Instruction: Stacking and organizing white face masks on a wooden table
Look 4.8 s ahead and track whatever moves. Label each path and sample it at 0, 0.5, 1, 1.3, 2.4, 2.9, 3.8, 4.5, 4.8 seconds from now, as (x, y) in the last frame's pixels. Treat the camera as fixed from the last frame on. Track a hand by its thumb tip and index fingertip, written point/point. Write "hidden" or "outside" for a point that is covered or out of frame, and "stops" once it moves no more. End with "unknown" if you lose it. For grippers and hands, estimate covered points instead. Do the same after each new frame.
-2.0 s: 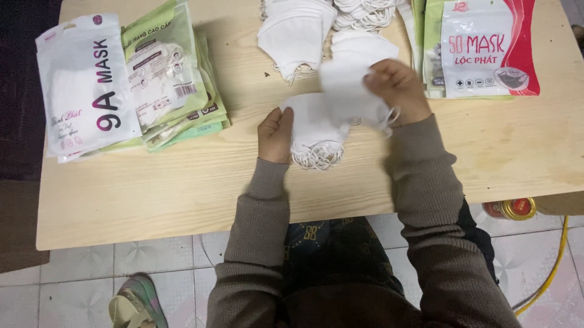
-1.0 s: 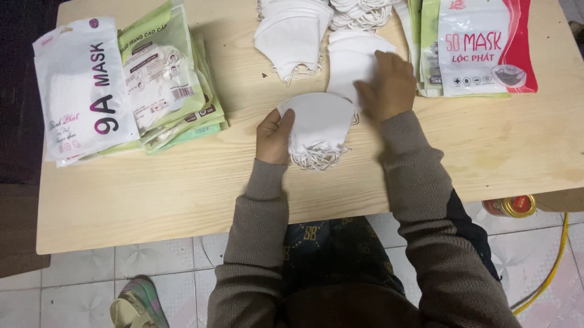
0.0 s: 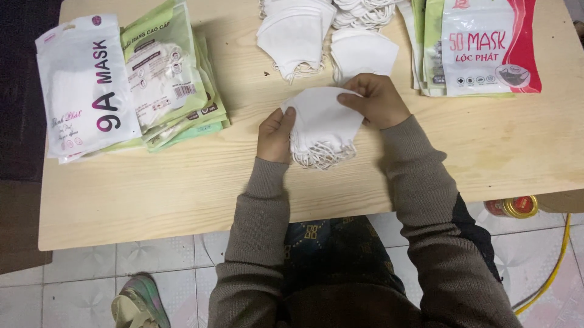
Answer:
stack of white face masks: (320, 132) (320, 130) (321, 130) (320, 130) (302, 118) (296, 119) (316, 126) (311, 131) (318, 129)
white face mask: (363, 55) (363, 55) (362, 55) (362, 59) (297, 107) (287, 106) hidden hidden hidden
white face mask: hidden hidden hidden hidden hidden hidden (359, 69) (344, 107) (323, 125)
left hand: (292, 108)/(297, 102) (296, 112)/(298, 105) (296, 113)/(300, 105) (295, 113)/(299, 106) (266, 105)/(268, 94) (259, 106)/(261, 95) (291, 114)/(295, 103) (294, 111)/(295, 102) (293, 109)/(298, 101)
right hand: (342, 98)/(343, 92) (360, 73)/(358, 71) (374, 78)/(370, 71) (365, 77)/(369, 73) (340, 95)/(343, 90) (318, 132)/(320, 106) (369, 80)/(376, 64) (349, 95)/(349, 89) (325, 114)/(328, 110)

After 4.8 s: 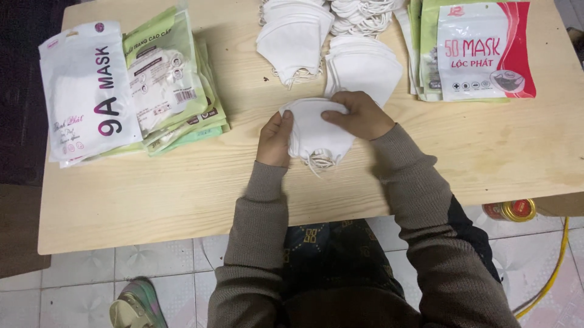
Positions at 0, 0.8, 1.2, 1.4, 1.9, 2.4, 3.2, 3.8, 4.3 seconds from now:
white face mask: (365, 73) (365, 73) (362, 72) (350, 92) (322, 127) (322, 127) hidden hidden hidden
white face mask: hidden hidden hidden hidden (354, 73) (354, 73) (322, 122) (323, 129) (323, 129)
left hand: (291, 112)/(296, 104) (301, 124)/(309, 116) (296, 122)/(302, 113) (296, 121)/(301, 111) (294, 115)/(300, 111) (294, 115)/(300, 119) (287, 110)/(298, 113) (295, 116)/(296, 129) (292, 117)/(298, 114)
right hand: (323, 116)/(326, 112) (361, 85)/(383, 56) (386, 59)/(394, 59) (365, 74)/(372, 72) (360, 71)/(360, 73) (364, 81)/(386, 50) (333, 104)/(337, 100) (363, 81)/(380, 53) (365, 80)/(380, 61)

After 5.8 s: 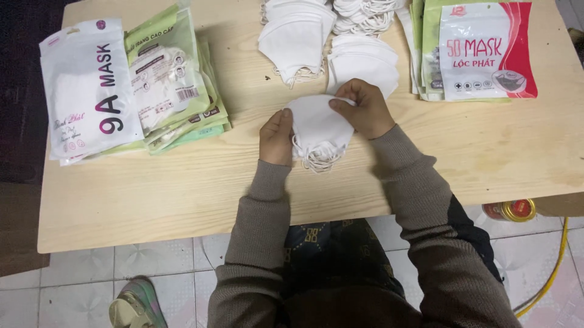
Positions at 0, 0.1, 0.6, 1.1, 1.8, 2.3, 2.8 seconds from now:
white face mask: (362, 69) (362, 69) (362, 69) (361, 64) (323, 118) stops
right hand: (333, 101)/(338, 95) (330, 101)/(334, 96) (363, 83)/(381, 61) (387, 57)/(392, 60) (333, 106)/(337, 101) (365, 84)/(380, 59) (367, 86)/(384, 52)

